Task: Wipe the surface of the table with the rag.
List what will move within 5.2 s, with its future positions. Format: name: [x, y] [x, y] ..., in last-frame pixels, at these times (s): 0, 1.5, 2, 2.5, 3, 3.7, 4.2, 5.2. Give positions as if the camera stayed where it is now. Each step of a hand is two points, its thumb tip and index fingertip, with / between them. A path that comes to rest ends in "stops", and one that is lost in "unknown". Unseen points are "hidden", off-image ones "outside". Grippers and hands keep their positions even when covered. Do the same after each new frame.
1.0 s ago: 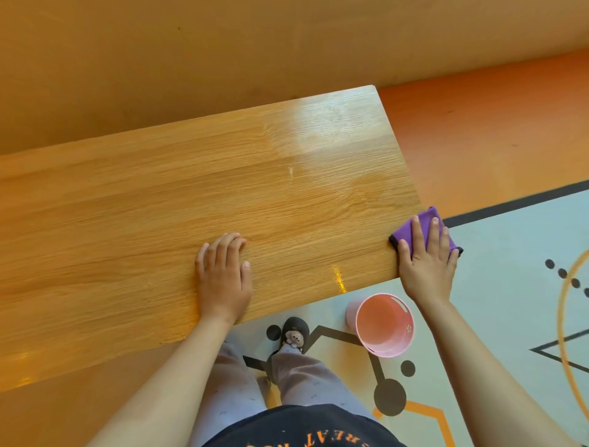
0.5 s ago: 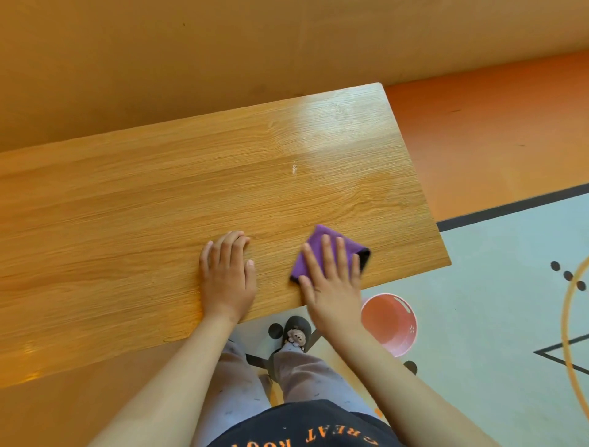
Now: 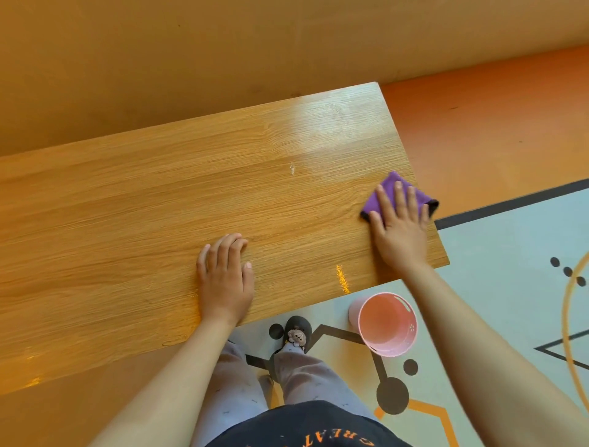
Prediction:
purple rag with black trim: [399, 200] [308, 205] [355, 148] [308, 178] [327, 131] [266, 152] [276, 112] [383, 125]
right hand: [374, 213]/[381, 188] [286, 228]/[288, 201] [335, 163]/[340, 140] [284, 198]/[290, 173] [307, 147]/[311, 123] [247, 171]/[247, 144] [259, 127]/[256, 106] [367, 137]/[373, 117]

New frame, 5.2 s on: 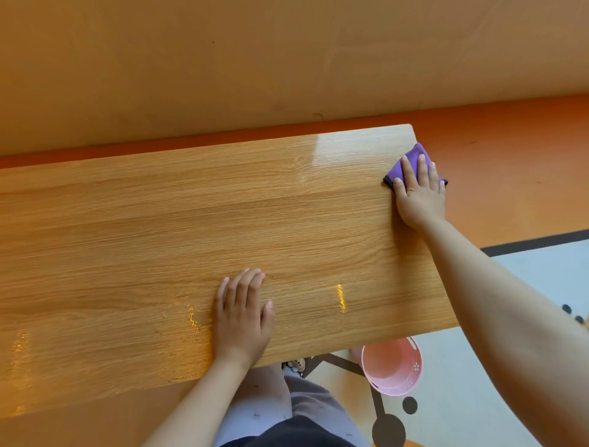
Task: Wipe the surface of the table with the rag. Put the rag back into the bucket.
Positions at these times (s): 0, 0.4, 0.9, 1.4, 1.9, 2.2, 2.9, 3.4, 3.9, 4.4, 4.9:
purple rag with black trim: [415, 170] [443, 263] [429, 325] [393, 333] [361, 349] [345, 364] [332, 410] [437, 412] outside outside [431, 396]
left hand: [267, 302]/[260, 277] [266, 304]/[259, 278] [268, 302]/[261, 278] [275, 372]/[278, 353] [297, 347]/[311, 347] [316, 345]/[330, 330] [370, 346]/[365, 350] [387, 327]/[374, 344] outside outside [418, 378]/[417, 375]
right hand: [397, 180]/[405, 159] [425, 275]/[433, 250] [396, 343]/[408, 304] [370, 356]/[369, 332] [372, 343]/[353, 336] [381, 340]/[353, 316] [355, 416]/[344, 363] outside/[442, 426] outside outside [452, 402]/[453, 394]

